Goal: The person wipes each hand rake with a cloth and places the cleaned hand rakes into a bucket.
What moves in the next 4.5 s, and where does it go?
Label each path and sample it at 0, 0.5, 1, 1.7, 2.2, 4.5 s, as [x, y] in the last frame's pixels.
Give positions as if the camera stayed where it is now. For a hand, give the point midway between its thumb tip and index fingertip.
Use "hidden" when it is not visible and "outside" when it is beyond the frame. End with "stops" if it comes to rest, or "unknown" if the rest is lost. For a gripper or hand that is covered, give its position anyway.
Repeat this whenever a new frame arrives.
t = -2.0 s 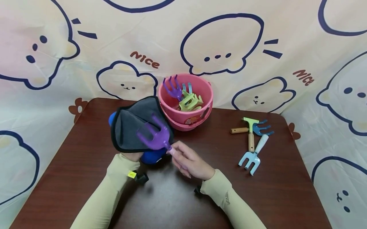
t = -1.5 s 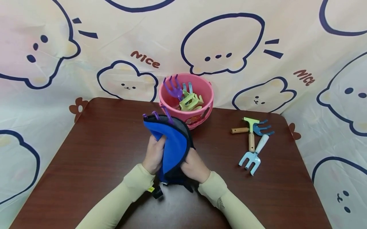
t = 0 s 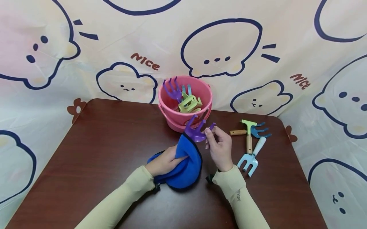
blue and gray cloth: [182, 167] [174, 166] [168, 156] [171, 159] [172, 158] [167, 145]
purple rake with pink handle: [194, 135] [219, 126] [212, 106] [180, 102] stops
green rake with wooden handle: [249, 134] [249, 134] [249, 134] [249, 134] [249, 134] [182, 133]
left hand: [187, 151] [177, 148] [165, 140] [169, 144] [169, 145] [161, 133]
right hand: [202, 132] [230, 121] [226, 104] [188, 96] [209, 99] [184, 135]

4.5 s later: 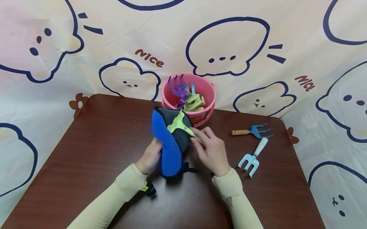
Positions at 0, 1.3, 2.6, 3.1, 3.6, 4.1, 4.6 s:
blue and gray cloth: [170, 143] [156, 137] [162, 146] [158, 142] [170, 148] [171, 160] [178, 161]
green rake with wooden handle: [190, 132] [188, 134] [177, 137] [193, 127] [176, 132] [180, 139] [189, 138]
left hand: [164, 131] [148, 130] [162, 130] [148, 133] [162, 131] [172, 142] [181, 150]
right hand: [187, 134] [184, 137] [179, 139] [192, 130] [175, 137] [180, 140] [193, 138]

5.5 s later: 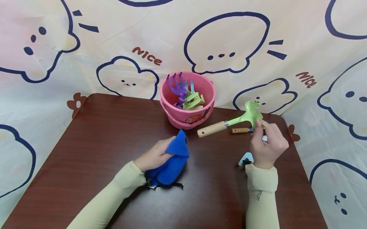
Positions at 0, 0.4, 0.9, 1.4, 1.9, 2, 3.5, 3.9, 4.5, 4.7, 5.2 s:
blue and gray cloth: [174, 162] [171, 160] [171, 161] [171, 161] [171, 162] [172, 162] [170, 148] [176, 149] [187, 150] [186, 149] [182, 152]
green rake with wooden handle: [231, 123] [217, 96] [205, 85] [206, 78] [191, 88] [187, 92] stops
light blue rake with pale handle: [248, 158] [248, 158] [248, 158] [248, 158] [248, 158] [248, 158] [248, 155] [241, 138] [198, 127] [195, 129] [192, 132]
left hand: [177, 148] [174, 147] [175, 148] [176, 149] [176, 150] [176, 150] [161, 136] unknown
right hand: [254, 119] [238, 102] [213, 83] [217, 76] [202, 79] [199, 82] [251, 154] [244, 143] [200, 132] [194, 133] [189, 136]

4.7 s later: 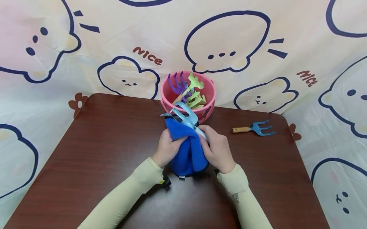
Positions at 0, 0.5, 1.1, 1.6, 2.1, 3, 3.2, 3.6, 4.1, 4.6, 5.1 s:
blue and gray cloth: [187, 148] [183, 151] [177, 146] [161, 130] [179, 138] [160, 133] [147, 121] [173, 141] [170, 138] [163, 137] [162, 141]
light blue rake with pale handle: [195, 128] [192, 131] [192, 130] [194, 129] [191, 129] [187, 132] [190, 129] [192, 130] [196, 132] [225, 117] [209, 97]
left hand: [183, 130] [177, 131] [167, 127] [150, 116] [173, 126] [147, 117] [146, 111] [177, 137] [171, 129] [161, 121] [162, 126]
right hand: [194, 132] [190, 135] [190, 136] [193, 134] [190, 134] [186, 137] [189, 135] [189, 140] [196, 135] [224, 121] [213, 102]

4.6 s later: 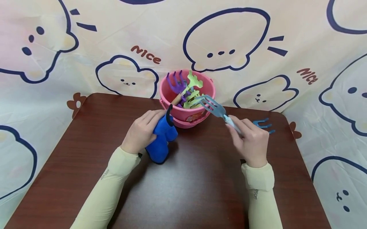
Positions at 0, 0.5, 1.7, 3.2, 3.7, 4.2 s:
blue and gray cloth: [162, 137] [162, 141] [164, 144] [167, 137] [174, 144] [180, 151]
light blue rake with pale handle: [224, 116] [208, 96] [185, 94] stops
blue rake with wooden handle: [257, 125] [257, 125] [257, 125] [245, 119] [239, 119] [188, 128]
left hand: [160, 120] [161, 126] [165, 132] [155, 124] unknown
right hand: [223, 120] [212, 101] [186, 90] [246, 109] [252, 118] [194, 132]

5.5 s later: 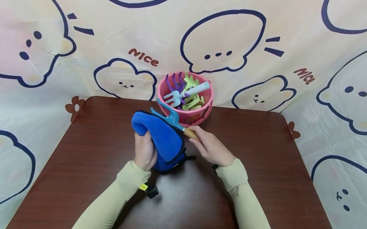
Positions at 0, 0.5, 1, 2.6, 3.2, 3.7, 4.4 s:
blue and gray cloth: [162, 140] [140, 130] [173, 141] [138, 132] [163, 144] [161, 145] [131, 132]
blue rake with wooden handle: [182, 128] [191, 124] [181, 125] [182, 130] [183, 137] [180, 140] [183, 131]
left hand: [147, 126] [125, 115] [162, 126] [114, 113] [158, 133] [148, 133] [112, 107]
right hand: [184, 136] [193, 132] [183, 132] [186, 137] [183, 141] [181, 144] [188, 138]

